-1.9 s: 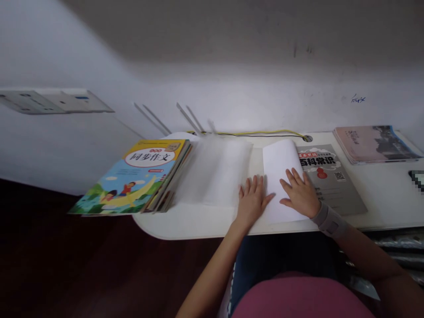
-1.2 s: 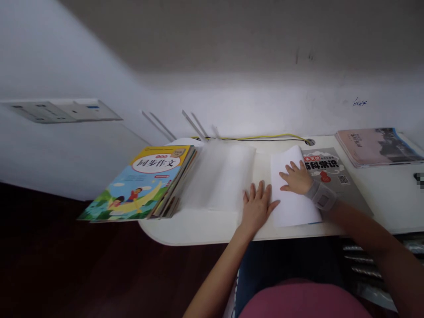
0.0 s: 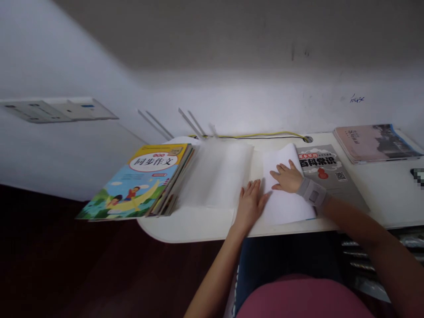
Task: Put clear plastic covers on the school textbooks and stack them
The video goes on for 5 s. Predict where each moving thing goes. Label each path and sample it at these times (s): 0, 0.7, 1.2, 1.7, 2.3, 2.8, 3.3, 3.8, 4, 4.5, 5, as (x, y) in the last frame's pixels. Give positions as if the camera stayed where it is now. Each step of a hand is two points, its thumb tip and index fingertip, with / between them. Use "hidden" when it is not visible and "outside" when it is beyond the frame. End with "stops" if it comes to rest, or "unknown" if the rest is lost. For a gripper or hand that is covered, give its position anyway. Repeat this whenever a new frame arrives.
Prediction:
white illustrated encyclopedia textbook: (309, 182) (305, 182) (305, 183) (305, 182) (304, 183) (302, 182) stops
clear plastic book cover: (260, 178) (266, 182) (264, 186) (264, 187) stops
left hand: (265, 195)/(261, 181) (261, 194)/(258, 182) (241, 194)/(236, 184) (240, 194)/(235, 185) (241, 194)/(234, 185) (241, 194)/(235, 185) (240, 194)/(235, 185) (241, 194)/(234, 185) (241, 194)/(235, 184) (237, 196)/(231, 185) (237, 195)/(232, 187)
right hand: (271, 187)/(270, 172) (292, 184)/(290, 164) (289, 188)/(288, 167) (289, 189)/(288, 169) (285, 184)/(284, 165) (282, 178)/(282, 158) (281, 179)/(281, 161) (281, 186)/(286, 166) (278, 191)/(283, 169) (278, 196)/(281, 172) (271, 173)/(275, 156)

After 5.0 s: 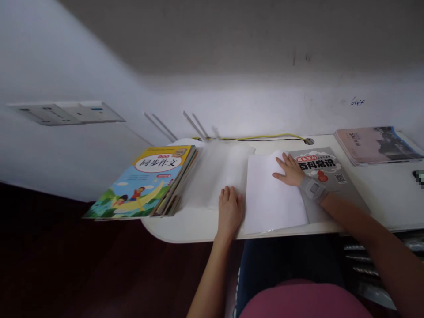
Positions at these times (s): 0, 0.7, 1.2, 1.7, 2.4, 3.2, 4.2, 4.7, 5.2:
white illustrated encyclopedia textbook: (301, 186) (300, 187) (305, 189) (318, 185) (317, 186) (308, 196) (308, 193) (305, 193) (304, 192)
clear plastic book cover: (265, 191) (265, 191) (271, 189) (318, 185) (317, 186) (308, 196) (308, 193) (305, 193) (304, 192)
left hand: (239, 196)/(234, 188) (237, 197)/(231, 186) (238, 182)/(234, 166) (312, 184)/(301, 164) (316, 170)/(303, 154) (273, 163)/(268, 168) (300, 175)/(289, 165) (287, 173)/(281, 163) (270, 170)/(264, 161)
right hand: (273, 175)/(277, 158) (279, 215)/(283, 190) (291, 228)/(290, 203) (334, 211)/(329, 207) (363, 189)/(360, 189) (334, 168)/(335, 170) (321, 160)/(320, 152) (310, 176)/(310, 165) (324, 173)/(324, 164)

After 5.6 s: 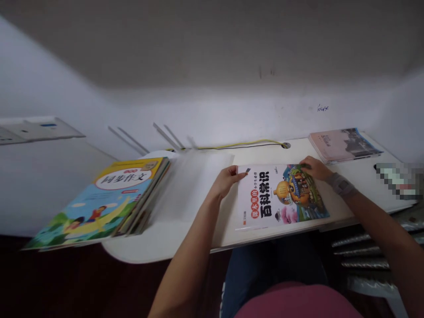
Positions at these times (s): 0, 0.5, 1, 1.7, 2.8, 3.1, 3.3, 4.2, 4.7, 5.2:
white illustrated encyclopedia textbook: (281, 194) (282, 196) (283, 196) (281, 197) (287, 168) (342, 139) (344, 138) (343, 144) stops
clear plastic book cover: (281, 194) (282, 196) (283, 196) (281, 197) (287, 168) (342, 139) (344, 138) (343, 144) stops
left hand: (248, 174)/(245, 172) (248, 174)/(244, 175) (279, 180)/(274, 170) (265, 171)/(259, 172) (251, 178)/(248, 173) (320, 139)/(320, 140) (326, 137)/(324, 138) (244, 174)/(244, 164) (218, 208)/(218, 203) (207, 201)/(209, 206)
right hand: (302, 168)/(300, 166) (297, 164)/(303, 169) (292, 165)/(296, 166) (299, 180)/(299, 168) (300, 176)/(300, 170) (303, 175)/(299, 173) (302, 177)/(300, 175) (304, 176)/(299, 171) (295, 190)/(293, 184) (280, 203)/(278, 192)

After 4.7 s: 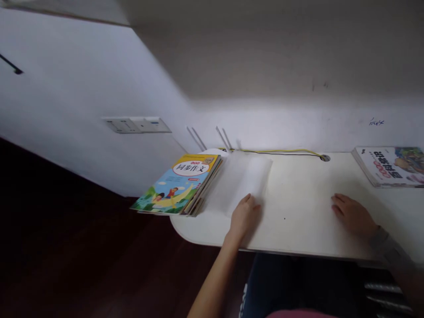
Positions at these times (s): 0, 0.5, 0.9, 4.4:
yellow and blue composition textbook: (179, 183) (179, 183) (179, 183) (340, 188)
clear plastic book cover: (238, 184) (239, 185) (292, 172) (295, 194)
left hand: (256, 207)/(256, 203) (250, 199)/(250, 203) (282, 198)/(281, 180) (265, 207)/(268, 197)
right hand: (334, 206)/(331, 199) (318, 216)/(316, 204) (309, 214)/(322, 193) (347, 216)/(344, 210)

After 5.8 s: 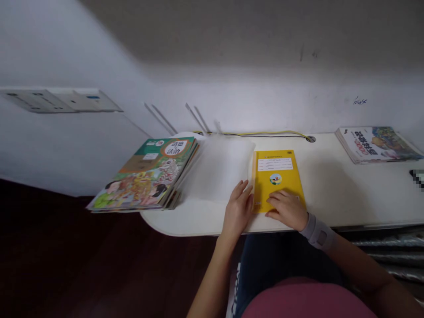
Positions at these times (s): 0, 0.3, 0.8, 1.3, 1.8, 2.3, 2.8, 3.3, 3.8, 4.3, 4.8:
yellow and blue composition textbook: (278, 179) (278, 180) (282, 173) (289, 174) (290, 176) (293, 177) stops
clear plastic book cover: (278, 181) (278, 181) (278, 181) (291, 179) (292, 180) stops
left hand: (251, 196)/(255, 187) (254, 197)/(256, 187) (293, 196)/(285, 173) (319, 199)/(318, 183) (329, 206)/(325, 190) (334, 207)/(328, 190) (336, 216)/(331, 195) (336, 214)/(330, 195) (318, 157)/(311, 151) (317, 161)/(312, 156) (321, 157)/(320, 146)
right hand: (267, 212)/(268, 206) (267, 211)/(269, 206) (298, 196)/(297, 198) (334, 188)/(330, 182) (329, 197)/(328, 184) (335, 194)/(331, 182) (335, 194)/(331, 181) (333, 194)/(329, 183) stops

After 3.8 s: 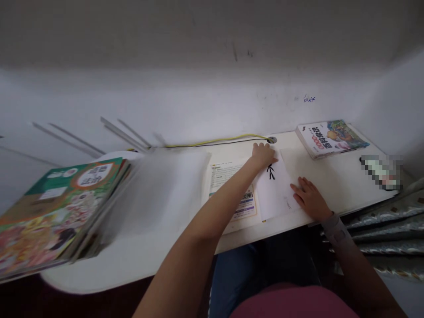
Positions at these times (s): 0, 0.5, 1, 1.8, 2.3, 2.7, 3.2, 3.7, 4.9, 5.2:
yellow and blue composition textbook: (254, 188) (255, 188) (256, 188) (254, 188) (257, 186) (256, 188) (258, 187) (262, 186) (285, 176) (291, 177)
clear plastic book cover: (260, 188) (261, 189) (261, 188) (261, 186) (260, 186) (258, 187) (255, 189) (257, 189) (272, 161) (258, 175)
left hand: (278, 159)/(273, 154) (278, 163)/(274, 158) (280, 159)/(280, 148) (288, 211)/(280, 187) (284, 211)/(279, 186) (232, 204)/(220, 189) (218, 208)/(206, 197) (218, 208)/(208, 197) (263, 155)/(256, 160) (225, 173)/(221, 177)

